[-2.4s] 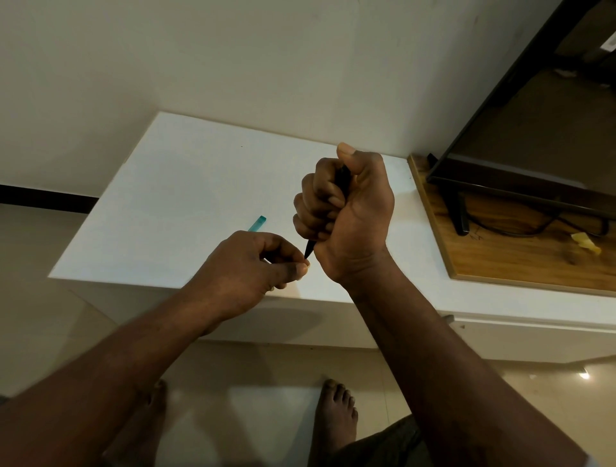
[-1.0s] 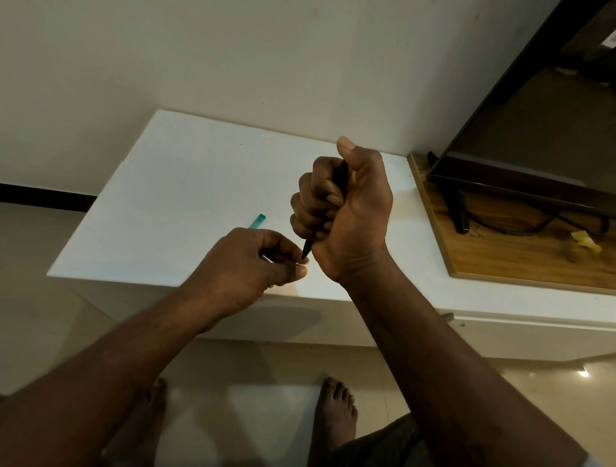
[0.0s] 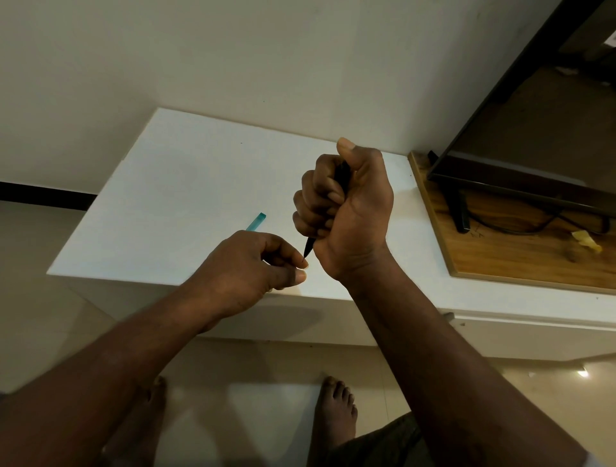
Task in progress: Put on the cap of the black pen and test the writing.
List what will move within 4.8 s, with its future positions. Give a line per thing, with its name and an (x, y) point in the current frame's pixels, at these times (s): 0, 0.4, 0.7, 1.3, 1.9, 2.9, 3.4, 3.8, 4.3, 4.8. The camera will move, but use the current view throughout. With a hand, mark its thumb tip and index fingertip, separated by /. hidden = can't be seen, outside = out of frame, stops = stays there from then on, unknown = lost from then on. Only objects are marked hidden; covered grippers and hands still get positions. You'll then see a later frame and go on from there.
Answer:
black pen-style mechanical pencil: (329, 205) (329, 205) (330, 205) (331, 204) (330, 205) (359, 214) (357, 215) stops
left hand: (303, 272)/(302, 266) (303, 272)/(302, 266) (303, 274)/(302, 268) (303, 273)/(302, 267) (304, 273)/(301, 267) (285, 257)/(287, 248) (308, 258)/(291, 246) (307, 254)/(287, 254) stops
right hand: (338, 149)/(340, 201) (338, 149)/(339, 201) (340, 148)/(340, 201) (340, 149)/(341, 199) (342, 149)/(341, 198) (393, 171)/(382, 199) (386, 177)/(377, 198) (385, 177)/(373, 198) stops

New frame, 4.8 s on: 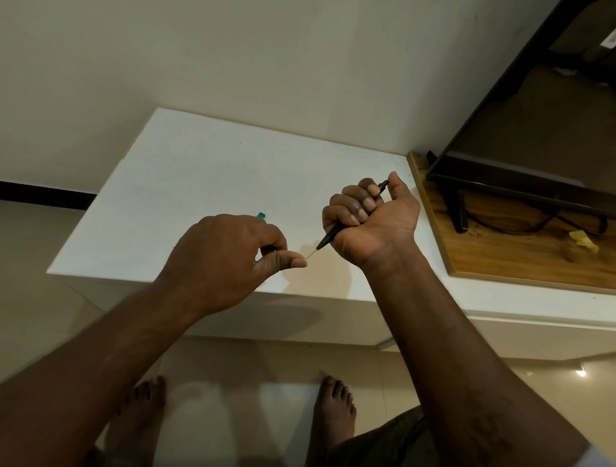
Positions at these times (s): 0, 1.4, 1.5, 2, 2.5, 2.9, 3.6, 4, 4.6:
right hand: (384, 177)/(371, 197) (379, 176)/(374, 195) (378, 175)/(374, 195) (377, 177)/(374, 195) (376, 177)/(372, 197) (375, 177)/(372, 196) (372, 177)/(368, 198) (370, 177)/(365, 198) (365, 177)/(361, 199)

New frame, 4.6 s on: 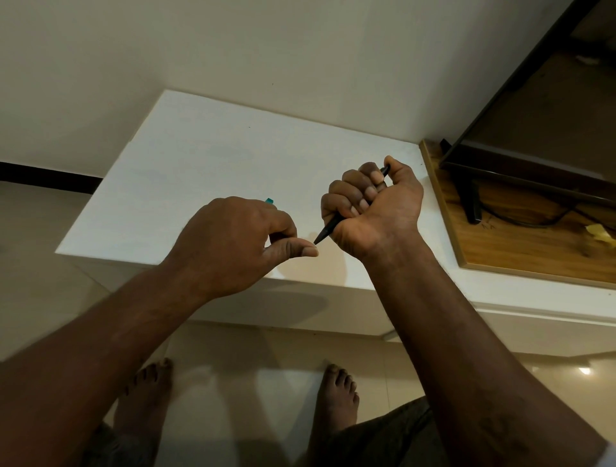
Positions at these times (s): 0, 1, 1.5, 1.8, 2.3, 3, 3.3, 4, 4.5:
black pen-style mechanical pencil: (352, 203) (306, 180) (312, 179) (307, 182) (303, 186) (300, 219) (298, 221) stops
slim teal-capped lead case: (269, 201) (269, 201) (269, 201) (269, 201) (269, 201) (269, 201) (255, 208) (265, 211) (268, 210)
left hand: (318, 242)/(292, 243) (299, 224)/(273, 235) (291, 217)/(276, 224) (284, 222)/(277, 226) (287, 223)/(272, 232) (249, 239)/(252, 202) (262, 245)/(252, 208) (267, 251)/(264, 218) (268, 250)/(267, 209)
right hand: (378, 162)/(374, 184) (310, 173)/(289, 182) (305, 176)/(298, 187) (295, 177)/(298, 196) (293, 187)/(293, 203) (291, 219)/(299, 227) (290, 220)/(300, 222) stops

